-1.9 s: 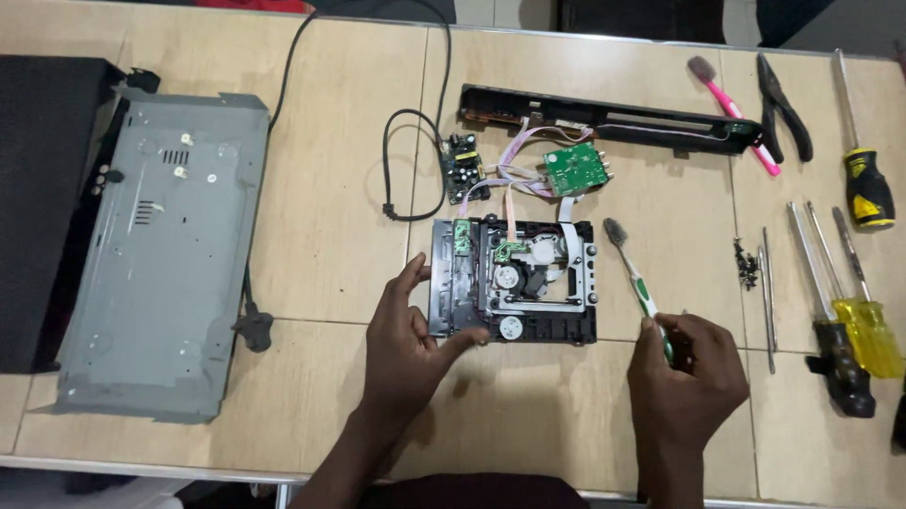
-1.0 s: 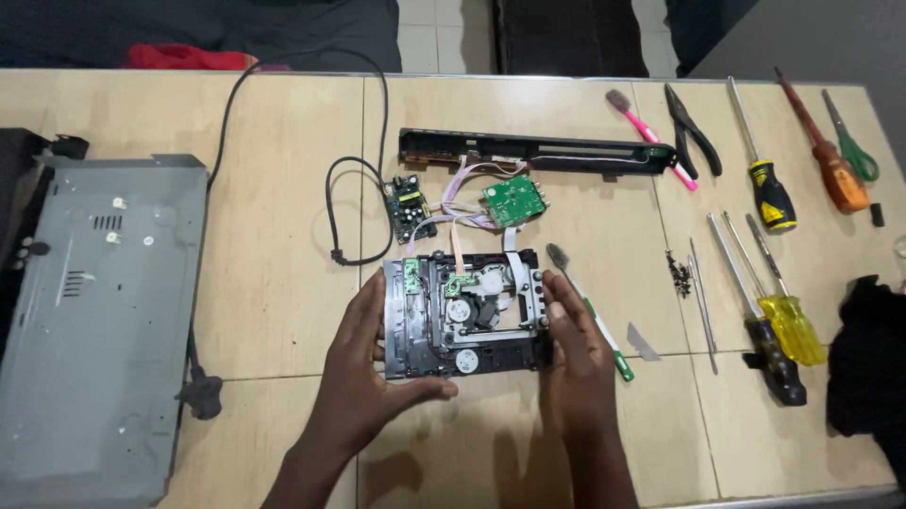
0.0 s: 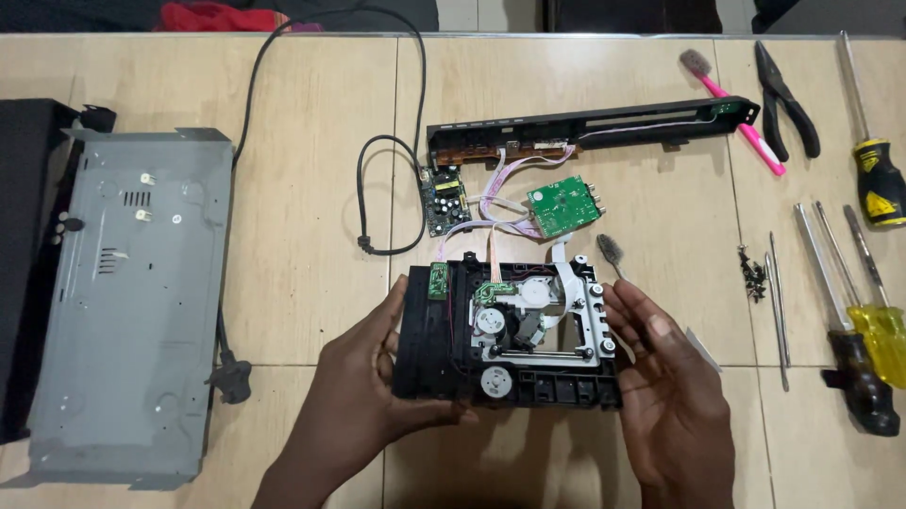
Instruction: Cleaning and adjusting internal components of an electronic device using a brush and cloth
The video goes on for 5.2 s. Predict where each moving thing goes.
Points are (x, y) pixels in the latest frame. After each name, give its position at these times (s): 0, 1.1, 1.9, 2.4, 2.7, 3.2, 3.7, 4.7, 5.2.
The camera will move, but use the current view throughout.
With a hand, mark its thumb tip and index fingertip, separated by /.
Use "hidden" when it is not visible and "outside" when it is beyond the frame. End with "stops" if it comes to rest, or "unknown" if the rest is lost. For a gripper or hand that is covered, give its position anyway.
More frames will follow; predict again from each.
green and white toothbrush: (617, 264) (617, 264) (617, 264) (617, 264) (617, 264) (617, 264) hidden (584, 252) (566, 227)
left hand: (471, 418)/(414, 273) (432, 302)/(438, 300) outside outside (533, 421)/(545, 337) (519, 332)/(524, 312) (409, 260)/(410, 240) (424, 277)/(432, 259) (428, 274)/(425, 255)
right hand: (660, 324)/(626, 288) (689, 344)/(677, 342) unknown

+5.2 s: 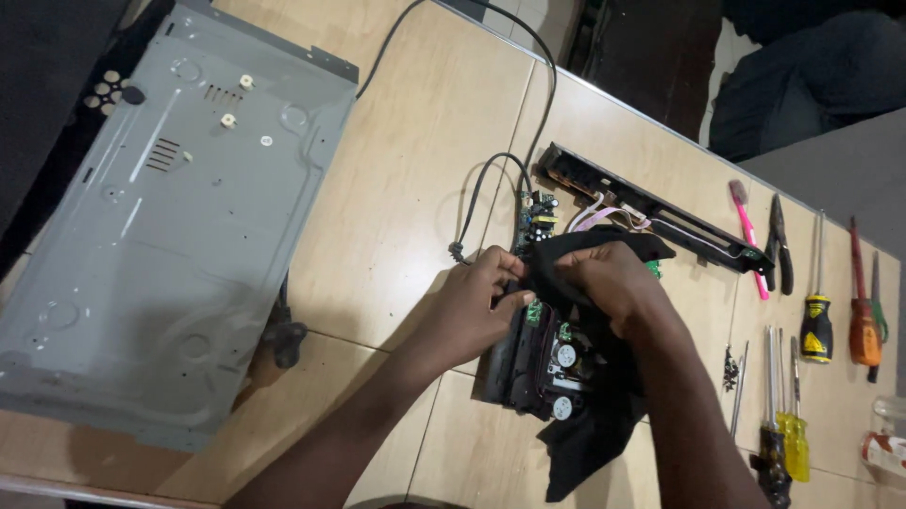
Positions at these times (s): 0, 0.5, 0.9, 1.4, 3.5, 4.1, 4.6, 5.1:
left hand: (530, 293)/(522, 273) (534, 293)/(524, 281) (539, 296)/(528, 281) (538, 297)/(527, 285) (539, 346)/(506, 281) (541, 336)/(524, 278) (542, 334)/(524, 281) (549, 346)/(555, 310)
right hand: (561, 277)/(547, 274) (559, 271)/(547, 271) (562, 270)/(553, 278) (551, 254)/(547, 264) outside (661, 392)/(667, 390) (670, 362)/(669, 353) (727, 373)/(738, 369)

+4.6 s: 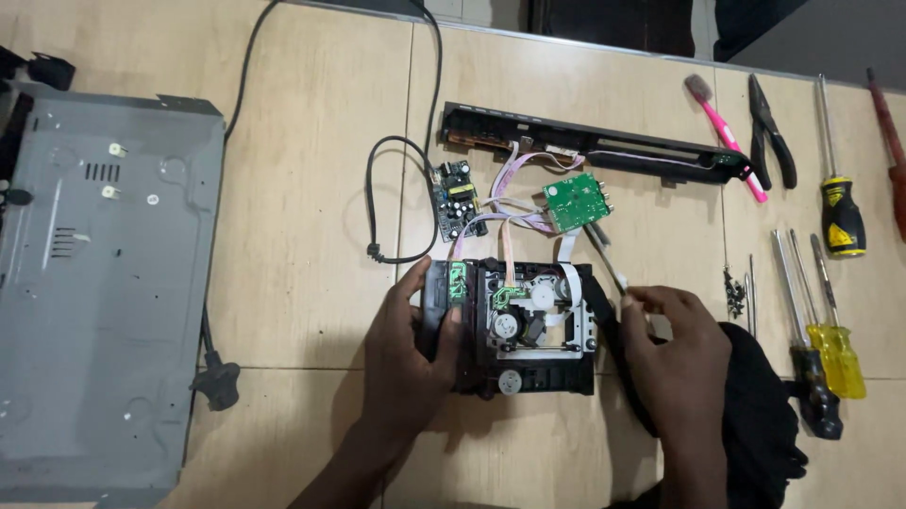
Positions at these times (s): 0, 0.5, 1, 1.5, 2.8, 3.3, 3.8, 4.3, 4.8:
left hand: (451, 312)/(424, 260) (457, 324)/(453, 283) (508, 365)/(504, 312) (488, 347)/(498, 308) (473, 334)/(498, 303) (474, 337)/(499, 306) (472, 343)/(501, 312) (479, 343)/(509, 313) (473, 346)/(510, 319)
right hand: (631, 302)/(632, 291) (693, 300)/(702, 292) (573, 345)/(574, 334) (557, 370)/(552, 326) (545, 366)/(546, 334) (545, 356)/(547, 326) (542, 365)/(540, 339) (546, 373)/(543, 341) (546, 350)/(545, 319)

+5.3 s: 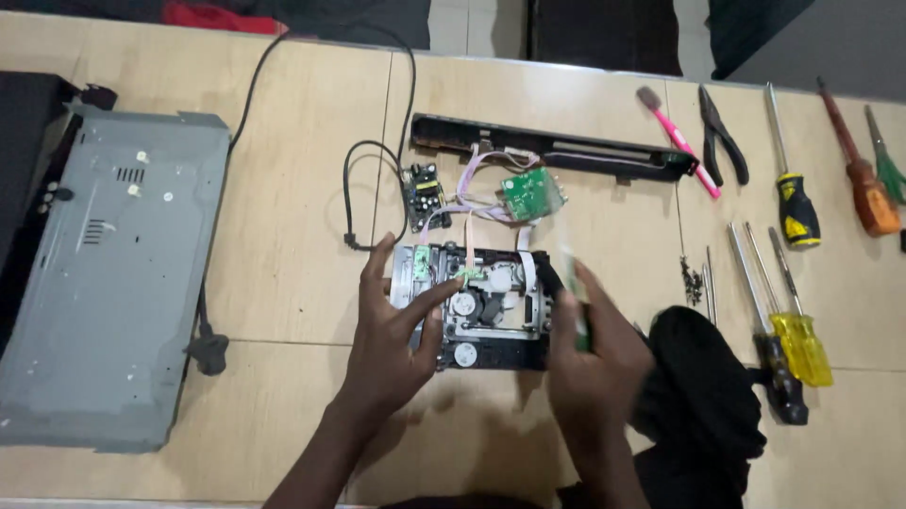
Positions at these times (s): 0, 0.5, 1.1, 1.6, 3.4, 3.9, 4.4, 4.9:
left hand: (433, 312)/(461, 286) (436, 306)/(450, 274) (432, 307)/(439, 273) (427, 312)/(422, 280) (653, 480)/(630, 468) (521, 384)/(508, 376) (474, 263)/(463, 241) (440, 218)/(457, 199)
right hand: (570, 296)/(578, 262) (610, 327)/(628, 313) (747, 349)/(744, 347) (625, 382)/(630, 376) outside/(812, 453) (526, 402)/(526, 340) (547, 314)/(561, 299) (498, 245)/(502, 243)

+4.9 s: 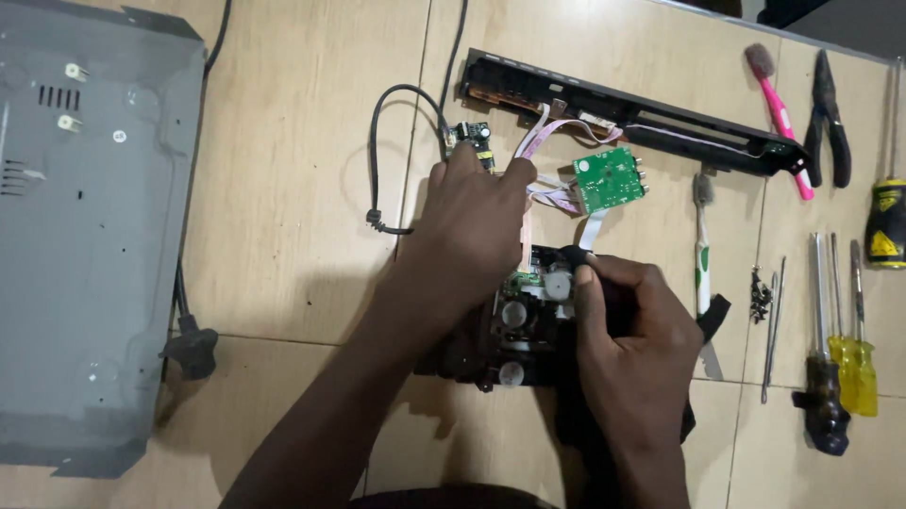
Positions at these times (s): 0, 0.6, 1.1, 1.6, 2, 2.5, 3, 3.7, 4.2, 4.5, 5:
left hand: (496, 212)/(519, 188) (523, 191)/(528, 194) (504, 186)/(518, 191) (523, 212)/(522, 197) (521, 215)/(523, 198) (520, 219)/(522, 193) (526, 220)/(527, 201) (528, 223)/(528, 202) (529, 223)/(527, 205) stops
right hand: (586, 275)/(588, 270) (531, 258)/(529, 247) (531, 211)/(531, 206) (521, 238)/(530, 233) (564, 222)/(574, 213) (527, 232)/(526, 237) (520, 256)/(527, 254) (522, 262)/(531, 269) (519, 269)/(539, 266) (517, 253)/(539, 260) (520, 244)/(540, 260)

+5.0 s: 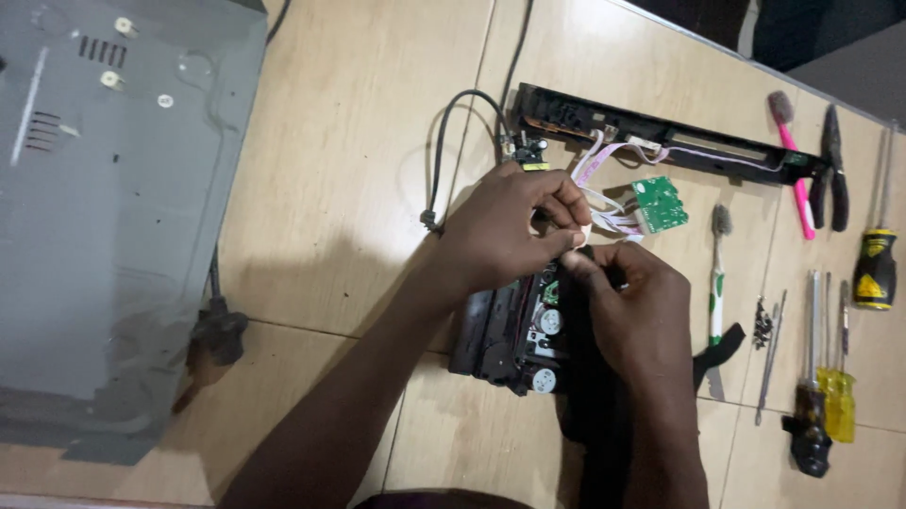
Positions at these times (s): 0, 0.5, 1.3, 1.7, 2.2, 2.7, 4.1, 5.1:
left hand: (580, 238)/(581, 223) (583, 241)/(584, 223) (590, 231)/(600, 218) (587, 228)/(607, 215) (594, 232)/(616, 213) (614, 247)/(630, 239) (644, 262)/(631, 256) (632, 256)/(620, 254)
right hand: (565, 256)/(582, 273) (574, 250)/(583, 262) (588, 242)/(590, 257) (586, 248)/(587, 253) (615, 270)/(618, 264) (649, 444)/(664, 462) (705, 299)/(711, 286) (673, 303)/(676, 296)

